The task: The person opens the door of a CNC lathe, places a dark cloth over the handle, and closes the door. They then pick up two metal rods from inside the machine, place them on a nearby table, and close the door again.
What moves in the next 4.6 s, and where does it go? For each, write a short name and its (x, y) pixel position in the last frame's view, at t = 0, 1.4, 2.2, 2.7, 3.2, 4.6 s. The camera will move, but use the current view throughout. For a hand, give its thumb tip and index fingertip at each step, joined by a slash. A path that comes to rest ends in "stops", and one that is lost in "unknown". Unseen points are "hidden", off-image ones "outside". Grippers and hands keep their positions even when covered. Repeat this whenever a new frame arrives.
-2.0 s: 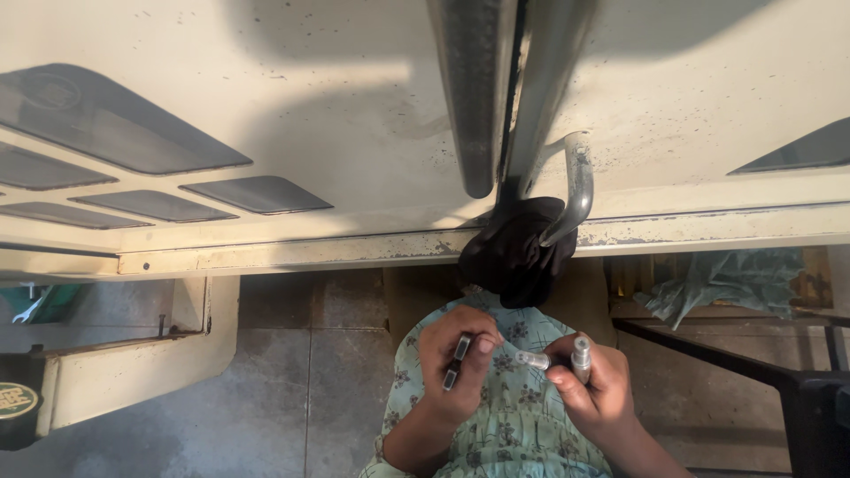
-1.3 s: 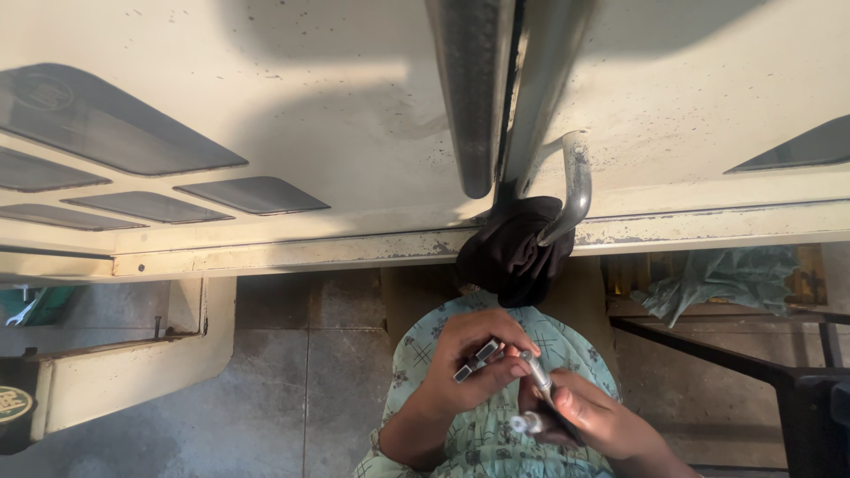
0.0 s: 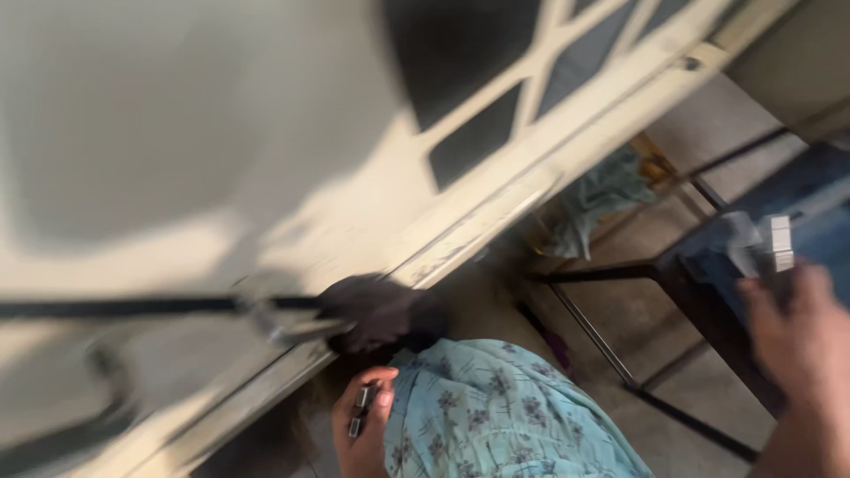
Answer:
pair of metal rods: (777, 259) (815, 304) hidden hidden hidden hidden
pair of metal rods: (361, 409) (567, 372) hidden hidden hidden hidden
dark cloth: (379, 316) (379, 316) (379, 316) (379, 316) (392, 328) (366, 333)
left hand: (388, 388)/(391, 375) (570, 390)/(578, 334) (525, 429)/(517, 372) (403, 418)/(395, 384) (371, 353)/(394, 321) (371, 364)/(385, 337)
right hand: (753, 290)/(782, 287) (574, 342)/(535, 341) (788, 425)/(837, 417) (430, 368)/(429, 319) (375, 446)/(357, 410) (348, 418)/(329, 402)

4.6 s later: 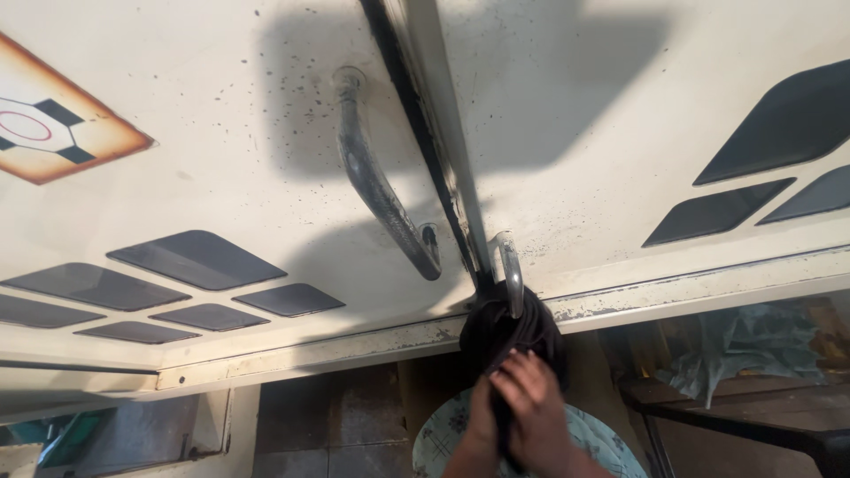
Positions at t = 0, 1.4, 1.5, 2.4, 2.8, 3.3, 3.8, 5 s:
dark cloth: (513, 343) (368, 269) (409, 297) (464, 322) (475, 345) stops
left hand: (496, 374)/(513, 358) (457, 427)/(453, 402) (458, 423)/(452, 397) (449, 415)/(448, 391) (390, 356)/(399, 325) (456, 282)/(445, 239) (468, 275)/(432, 231) (474, 286)/(459, 256)
right hand: (498, 398)/(493, 374) (330, 291)/(361, 231) (361, 302)/(391, 256) (479, 384)/(485, 334) (597, 360)/(597, 337) (489, 324)/(487, 335) (536, 320)/(518, 328) (549, 327)/(511, 335)

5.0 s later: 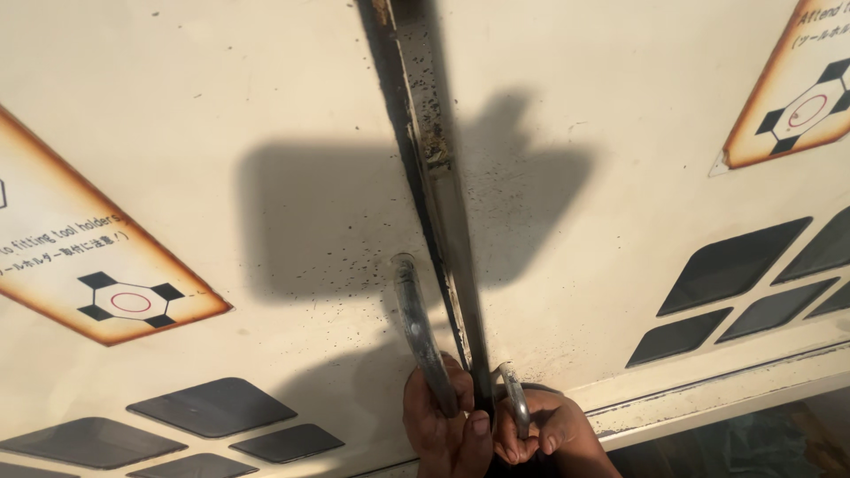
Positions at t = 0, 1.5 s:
left hand: (480, 407)/(461, 375) (479, 416)/(440, 352)

